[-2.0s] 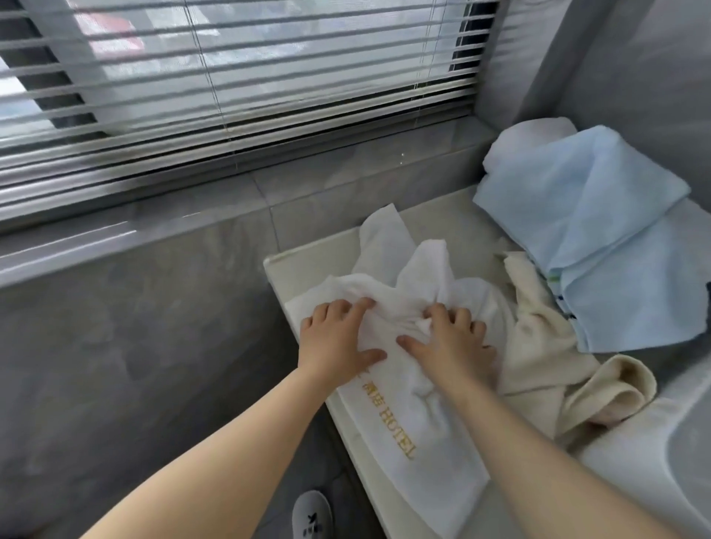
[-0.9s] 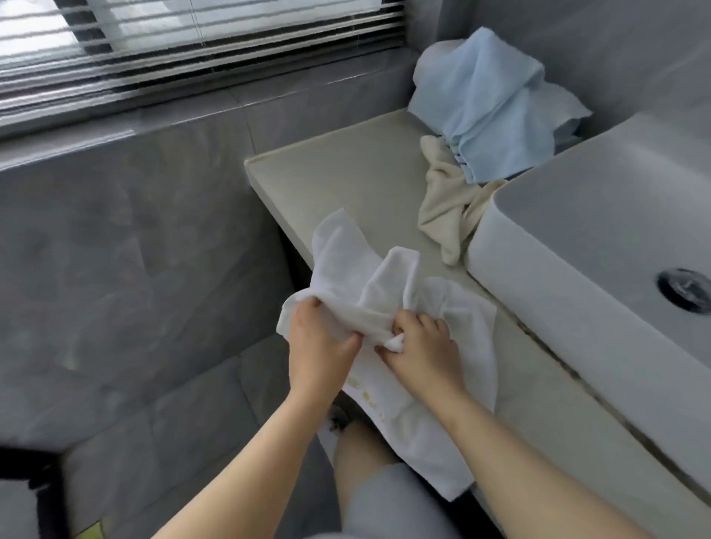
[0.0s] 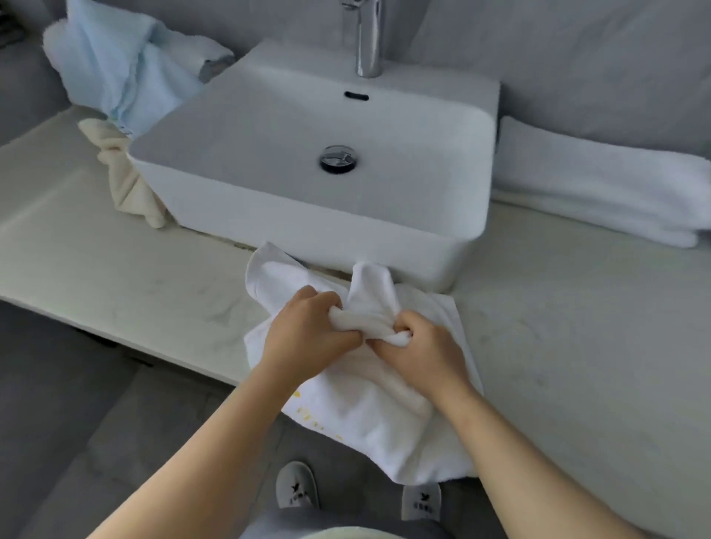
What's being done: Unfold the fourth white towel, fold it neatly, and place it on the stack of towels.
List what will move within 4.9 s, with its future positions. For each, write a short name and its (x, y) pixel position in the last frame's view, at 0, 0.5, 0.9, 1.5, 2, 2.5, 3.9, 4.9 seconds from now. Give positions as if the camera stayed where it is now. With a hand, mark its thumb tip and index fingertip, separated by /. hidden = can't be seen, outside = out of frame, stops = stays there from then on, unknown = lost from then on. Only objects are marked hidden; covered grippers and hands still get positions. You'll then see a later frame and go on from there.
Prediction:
white towel with gold hotel logo: (367, 367) (590, 415) (593, 421) (570, 424) (581, 415) (603, 398) (621, 396) (578, 400)
left hand: (359, 328)/(336, 325) (575, 309)/(555, 330) (554, 331)/(540, 355) (521, 323)/(502, 310) (571, 286)/(555, 284) (550, 281)/(525, 246) (615, 308)/(596, 302) (601, 304)/(560, 322)
right hand: (368, 335)/(404, 347) (620, 328)/(657, 345) (636, 370)/(622, 379) (611, 339)/(640, 357) (622, 347)/(641, 365) outside/(669, 340) (657, 324)/outside (599, 379)/(590, 363)

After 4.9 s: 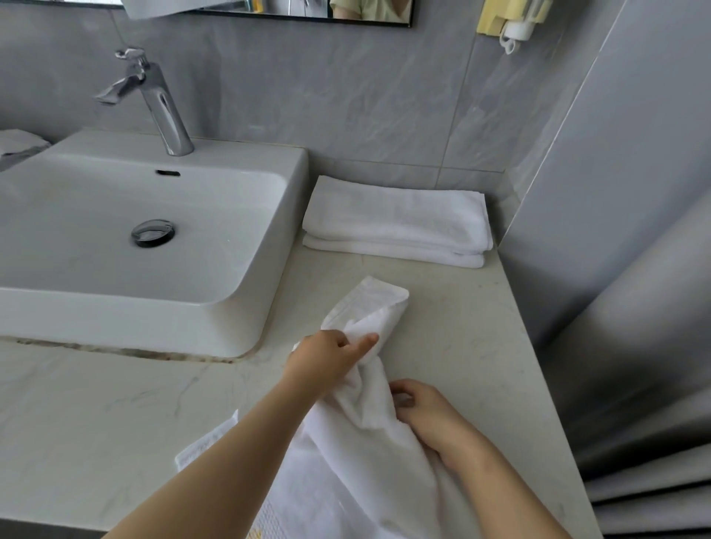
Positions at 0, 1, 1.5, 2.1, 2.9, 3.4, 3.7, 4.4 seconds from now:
white towel with gold hotel logo: (361, 439) (388, 414) (382, 413) (381, 413) (387, 407) (381, 379) (379, 390) (377, 401)
left hand: (372, 338)/(349, 360) (316, 348)/(303, 320) (350, 352)/(344, 345) (318, 332)/(299, 319) (310, 311)/(316, 274) (323, 288)/(314, 245) (339, 365)/(333, 346) (286, 423)/(259, 427)
right hand: (380, 411)/(371, 397) (433, 320)/(458, 286) (389, 366)/(395, 346) (446, 358)/(451, 341) (448, 326)/(463, 295) (433, 298)/(449, 264) (418, 379)/(423, 356) (471, 431)/(493, 444)

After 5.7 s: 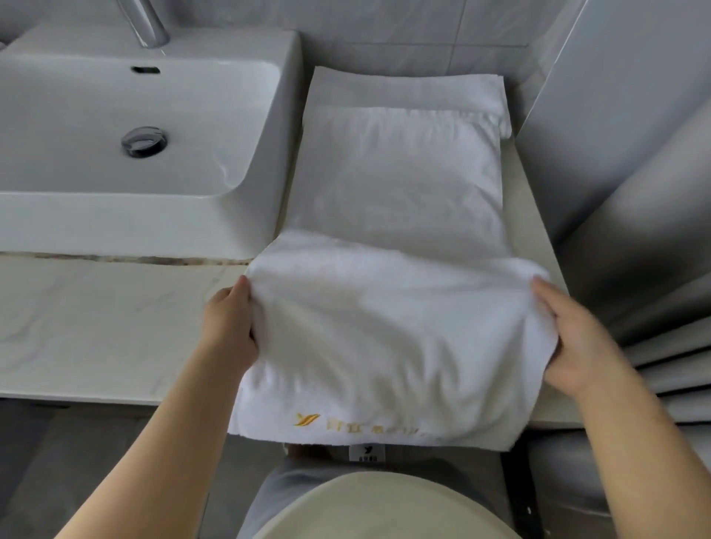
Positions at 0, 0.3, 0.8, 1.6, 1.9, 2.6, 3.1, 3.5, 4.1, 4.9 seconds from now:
white towel with gold hotel logo: (394, 283) (393, 287) (399, 259) (398, 185) (397, 195) (399, 269) (395, 271) (400, 273) (391, 282) (393, 267)
left hand: (245, 275)/(256, 291) (260, 263)/(272, 267) (272, 248)/(289, 260) (266, 160)/(291, 154) (363, 266)/(360, 232) (310, 245)/(305, 237) (332, 267)/(324, 247) (329, 264)/(320, 247) (284, 294)/(260, 280) (288, 283)/(273, 274)
right hand: (521, 277)/(496, 279) (469, 323)/(465, 314) (509, 268)/(500, 263) (586, 177)/(552, 146) (431, 280)/(423, 252) (481, 268)/(498, 244) (471, 268)/(491, 251) (480, 271)/(492, 264) (486, 292)/(491, 304) (493, 281)/(505, 299)

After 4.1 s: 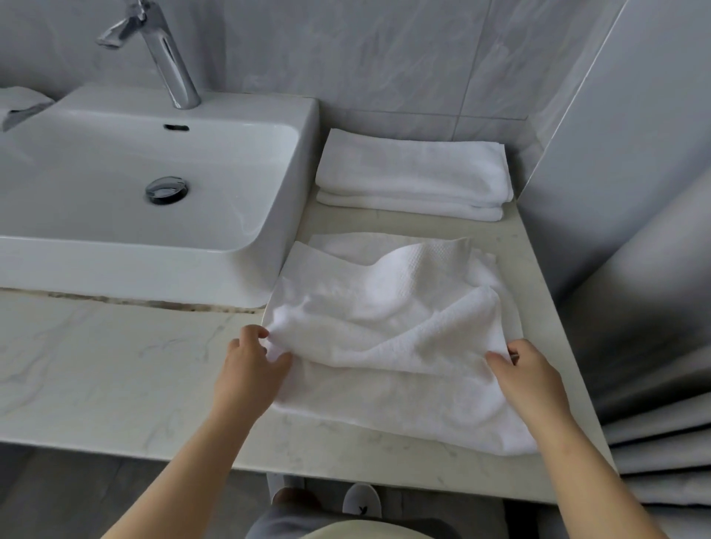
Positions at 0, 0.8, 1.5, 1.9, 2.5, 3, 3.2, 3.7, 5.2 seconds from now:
white towel with gold hotel logo: (394, 339) (397, 323) (403, 323) (405, 324) (407, 329) (402, 343) (399, 351) (403, 344) (404, 340)
left hand: (287, 346)/(264, 330) (292, 335)/(278, 324) (292, 329)/(284, 329) (278, 323)/(281, 338) (274, 335)/(275, 344) (265, 365)/(253, 385) (261, 365)/(257, 376) (297, 310)/(272, 308) (323, 261)/(314, 267)
right hand: (490, 354)/(496, 368) (497, 343)/(510, 362) (520, 340)/(517, 349) (514, 338)/(537, 363) (542, 354)/(524, 361) (528, 389)/(530, 406) (522, 389)/(541, 398) (503, 346)/(508, 359) (472, 253)/(475, 256)

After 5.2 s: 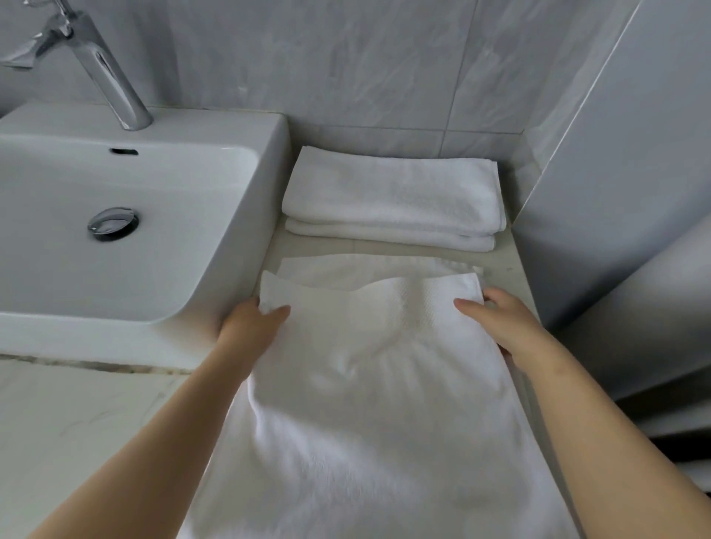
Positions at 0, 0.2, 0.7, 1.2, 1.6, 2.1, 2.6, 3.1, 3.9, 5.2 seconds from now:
white towel with gold hotel logo: (375, 406) (381, 391) (388, 390) (390, 384) (388, 386) (388, 378) (390, 386) (392, 381) (386, 367) (393, 379)
left hand: (285, 308)/(277, 312) (290, 286)/(295, 290) (287, 284)/(282, 288) (289, 268)/(285, 273) (282, 269)/(278, 266) (281, 258)/(273, 257) (297, 269)/(286, 263) (308, 247)/(308, 249) (304, 227)/(290, 236) (335, 284)/(319, 245)
right hand: (455, 301)/(459, 304) (462, 279)/(456, 281) (472, 279)/(470, 289) (483, 269)/(496, 285) (478, 279)/(483, 283) (485, 267)/(487, 278) (483, 284)/(487, 289) (480, 263)/(481, 264) (492, 261)/(499, 265) (467, 284)/(485, 251)

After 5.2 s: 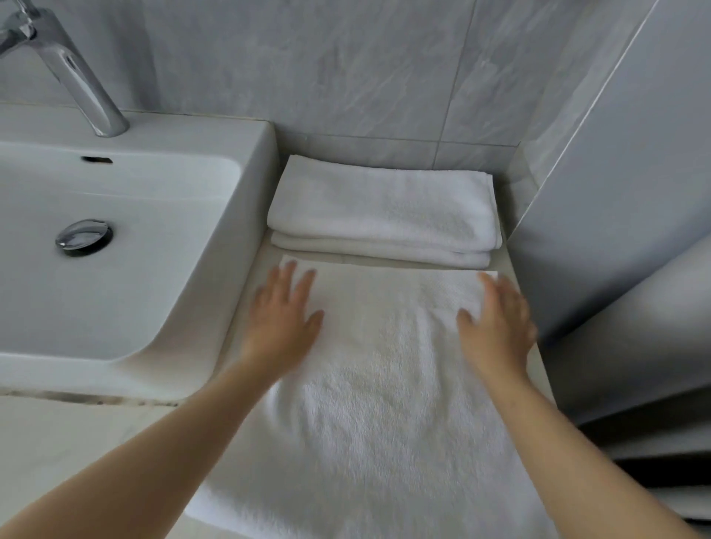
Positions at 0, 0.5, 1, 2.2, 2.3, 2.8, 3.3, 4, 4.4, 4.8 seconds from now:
white towel with gold hotel logo: (383, 406) (382, 404) (382, 404) (382, 404) (382, 404) (385, 389) (376, 395) (377, 362) (395, 371) (394, 373)
left hand: (322, 305)/(306, 262) (334, 341)/(319, 302) (340, 392)/(338, 330) (335, 502)/(335, 442) (343, 501)/(343, 443) (328, 474)/(364, 452) (313, 438)/(302, 442) (286, 334)/(289, 321) (286, 367)/(275, 356) (264, 356)/(278, 350)
right hand: (462, 306)/(481, 270) (428, 355)/(449, 312) (434, 390)/(455, 345) outside/(383, 477) outside/(359, 501) (376, 521)/(357, 469) (456, 477)/(464, 484) (471, 394)/(476, 380) (517, 387)/(521, 371) (521, 407)/(518, 387)

